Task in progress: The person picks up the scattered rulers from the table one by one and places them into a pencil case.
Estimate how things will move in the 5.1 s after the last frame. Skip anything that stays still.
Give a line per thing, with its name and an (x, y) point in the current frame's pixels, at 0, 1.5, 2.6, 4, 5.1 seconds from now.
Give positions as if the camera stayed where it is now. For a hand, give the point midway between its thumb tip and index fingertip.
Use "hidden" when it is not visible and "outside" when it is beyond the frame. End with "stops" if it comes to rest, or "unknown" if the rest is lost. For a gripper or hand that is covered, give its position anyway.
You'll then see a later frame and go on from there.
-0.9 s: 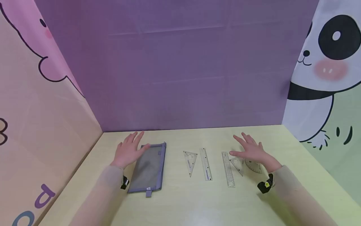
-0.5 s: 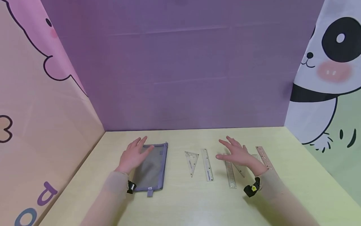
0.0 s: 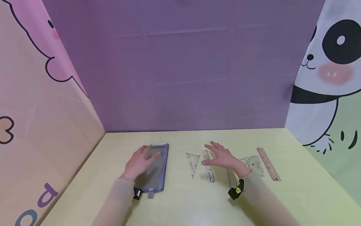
left hand: (151, 147) (161, 164) stops
right hand: (198, 153) (189, 160) (190, 161) (191, 164) (190, 162)

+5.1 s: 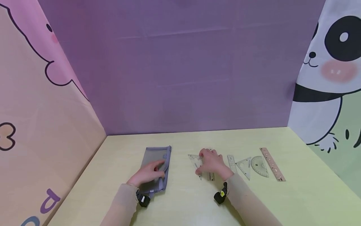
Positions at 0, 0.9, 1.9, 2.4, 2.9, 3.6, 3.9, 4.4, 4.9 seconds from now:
narrow clear triangle ruler: (197, 163) (199, 166) (207, 164) (205, 162) (205, 160) stops
right hand: (193, 163) (191, 161) (198, 155) (200, 152) stops

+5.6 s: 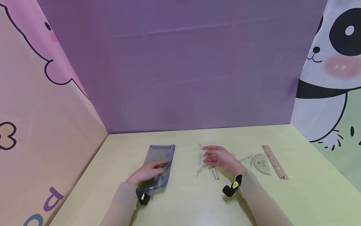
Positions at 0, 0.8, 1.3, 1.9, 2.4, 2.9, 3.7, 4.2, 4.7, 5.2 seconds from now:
narrow clear triangle ruler: (202, 158) (192, 160) (190, 160) (189, 161) (188, 161) (186, 162) (185, 162) (183, 163) (180, 163) (178, 162)
right hand: (199, 149) (189, 150) (187, 151) (186, 152) (186, 152) (184, 153) (183, 154) (180, 155) stops

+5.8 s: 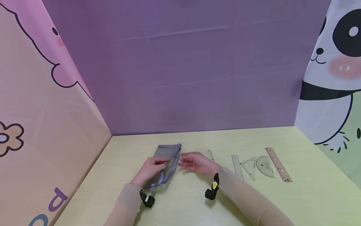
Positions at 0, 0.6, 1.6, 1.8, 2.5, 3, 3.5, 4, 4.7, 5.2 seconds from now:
right hand: (176, 155) (172, 156) (169, 156) (168, 155) (167, 155) (175, 153) (192, 146) (200, 152) (203, 158) (202, 157)

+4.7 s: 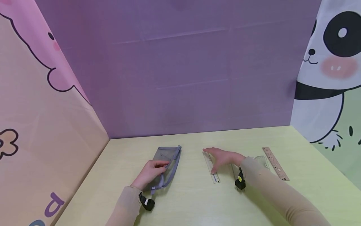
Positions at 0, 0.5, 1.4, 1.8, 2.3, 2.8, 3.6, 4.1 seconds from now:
clear straight ruler: (212, 167) (211, 168) (220, 167) (219, 167) (217, 164) stops
right hand: (201, 159) (200, 158) (202, 152) (202, 153) (205, 150) (205, 151) (205, 153) (205, 155)

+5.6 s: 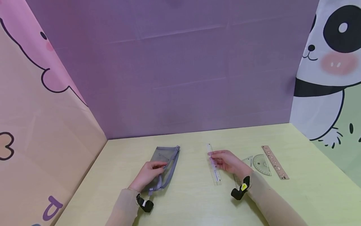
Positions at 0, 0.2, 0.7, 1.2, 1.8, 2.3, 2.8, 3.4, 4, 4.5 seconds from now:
clear straight ruler: (214, 163) (214, 163) (213, 163) (213, 163) (212, 163) (211, 163) (203, 160) (196, 162) (188, 163) (184, 165)
right hand: (203, 154) (204, 154) (204, 155) (204, 155) (203, 155) (202, 155) (197, 153) (189, 154) (182, 157) (178, 158)

